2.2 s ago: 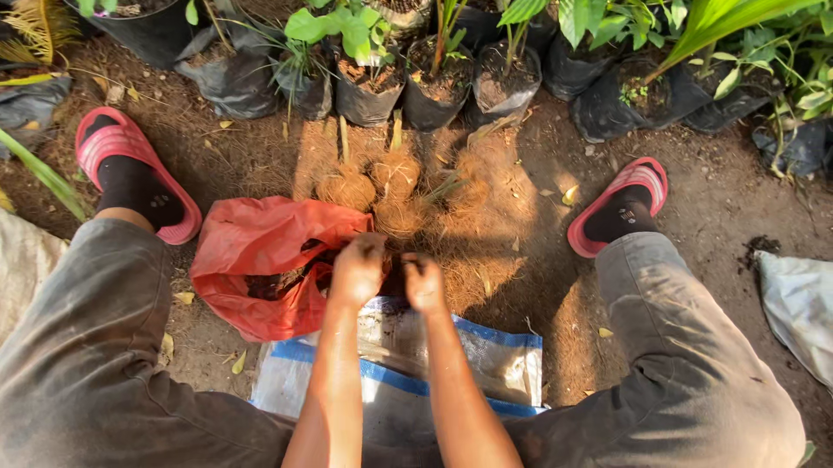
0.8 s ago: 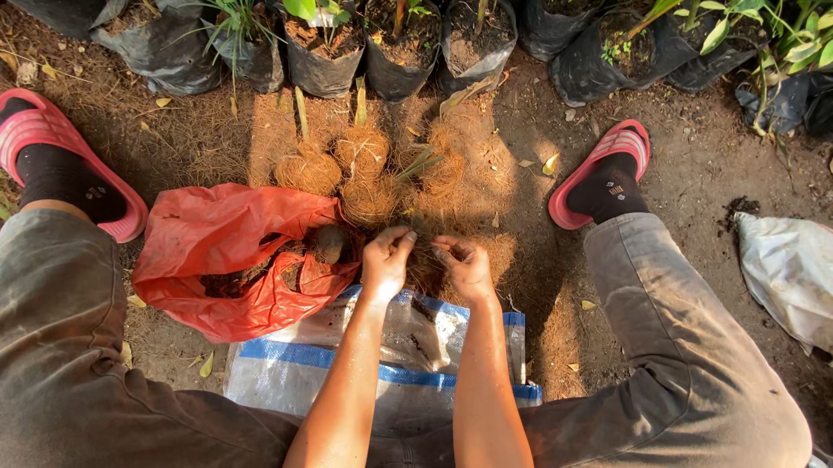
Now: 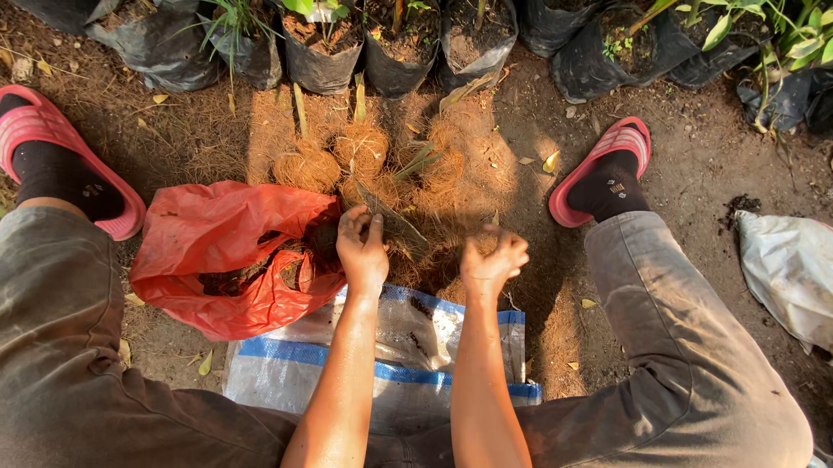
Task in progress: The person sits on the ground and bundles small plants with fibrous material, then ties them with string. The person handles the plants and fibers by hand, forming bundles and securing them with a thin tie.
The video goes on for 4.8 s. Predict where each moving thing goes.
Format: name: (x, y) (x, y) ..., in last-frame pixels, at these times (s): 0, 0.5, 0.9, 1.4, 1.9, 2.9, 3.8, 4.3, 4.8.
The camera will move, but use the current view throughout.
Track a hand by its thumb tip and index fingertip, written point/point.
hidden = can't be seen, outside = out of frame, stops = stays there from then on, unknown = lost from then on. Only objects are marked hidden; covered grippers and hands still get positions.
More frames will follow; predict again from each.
long green leaf cutting: (387, 214) (397, 240) (403, 257) (389, 232) (393, 231) (478, 260) (266, 192) (282, 189) (291, 187)
loose clump of coconut fiber: (469, 247) (458, 256) (456, 238) (443, 257) stops
left hand: (378, 218)/(365, 209) (388, 233)/(375, 216) (390, 234)/(398, 231) (395, 242)/(392, 236) (403, 243)/(393, 224) (459, 271)/(467, 240) (283, 218)/(282, 226) (296, 218)/(288, 218) (306, 221)/(300, 235)
right hand: (467, 240)/(482, 232) (436, 265)/(444, 251) (450, 245)/(449, 234) (435, 261)/(448, 248) (444, 250)/(454, 244) (499, 263)/(500, 245) (330, 255)/(330, 217) (296, 225)/(284, 224) (237, 272)/(235, 252)

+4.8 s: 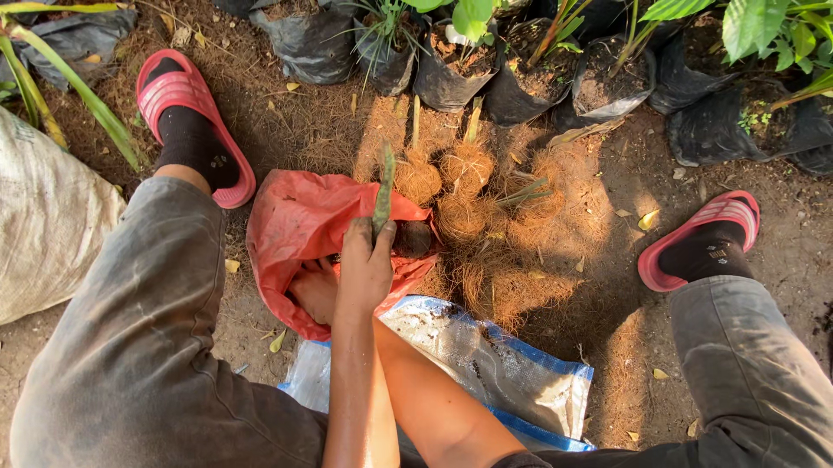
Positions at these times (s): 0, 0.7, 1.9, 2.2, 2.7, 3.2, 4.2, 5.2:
long green leaf cutting: (384, 189) (391, 188) (398, 211) (386, 203) (383, 206) (385, 207) (378, 205) (416, 162)
handful of dark soil: hidden hidden hidden hidden hidden (408, 240) (398, 234) (437, 227)
left hand: (391, 223)/(380, 235) (398, 221)/(402, 230) (442, 234)/(415, 229) (443, 238)/(416, 232) (423, 238)/(400, 233) (415, 238)/(397, 232) (406, 234)/(394, 235) (452, 244)/(440, 220)
right hand: (305, 253)/(308, 234) (402, 258)/(412, 232) (456, 235)/(446, 233) (452, 233)/(442, 239) (437, 229)/(420, 237) (433, 230)/(415, 236) (417, 227)/(411, 224) (447, 233)/(446, 215)

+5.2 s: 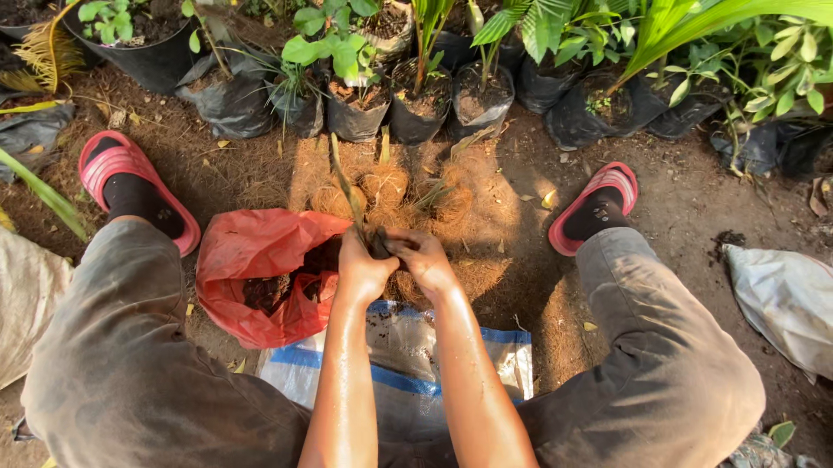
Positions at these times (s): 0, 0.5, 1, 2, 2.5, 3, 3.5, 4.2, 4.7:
long green leaf cutting: (348, 190) (395, 220) (422, 214) (391, 209) (406, 192) (456, 220) (461, 221) (467, 219) (423, 217)
handful of dark soil: (379, 243) (415, 268) (421, 271) (408, 254) (411, 249) (428, 267) (429, 267) (442, 268) (433, 278)
left hand: (394, 254)/(379, 235) (407, 256)/(415, 254) (407, 258)/(418, 254) (415, 256)/(412, 249) (406, 250)/(408, 243) (427, 268)/(429, 260) (432, 266)/(436, 257) (440, 267)/(449, 258) (434, 266)/(438, 261)
right hand: (389, 246)/(387, 232) (435, 258)/(440, 241) (424, 281)/(429, 257) (443, 258)/(449, 253) (421, 262)/(424, 249) (446, 253)/(428, 261) (445, 254)/(427, 262) (455, 255)/(442, 236) (460, 270)/(477, 237)

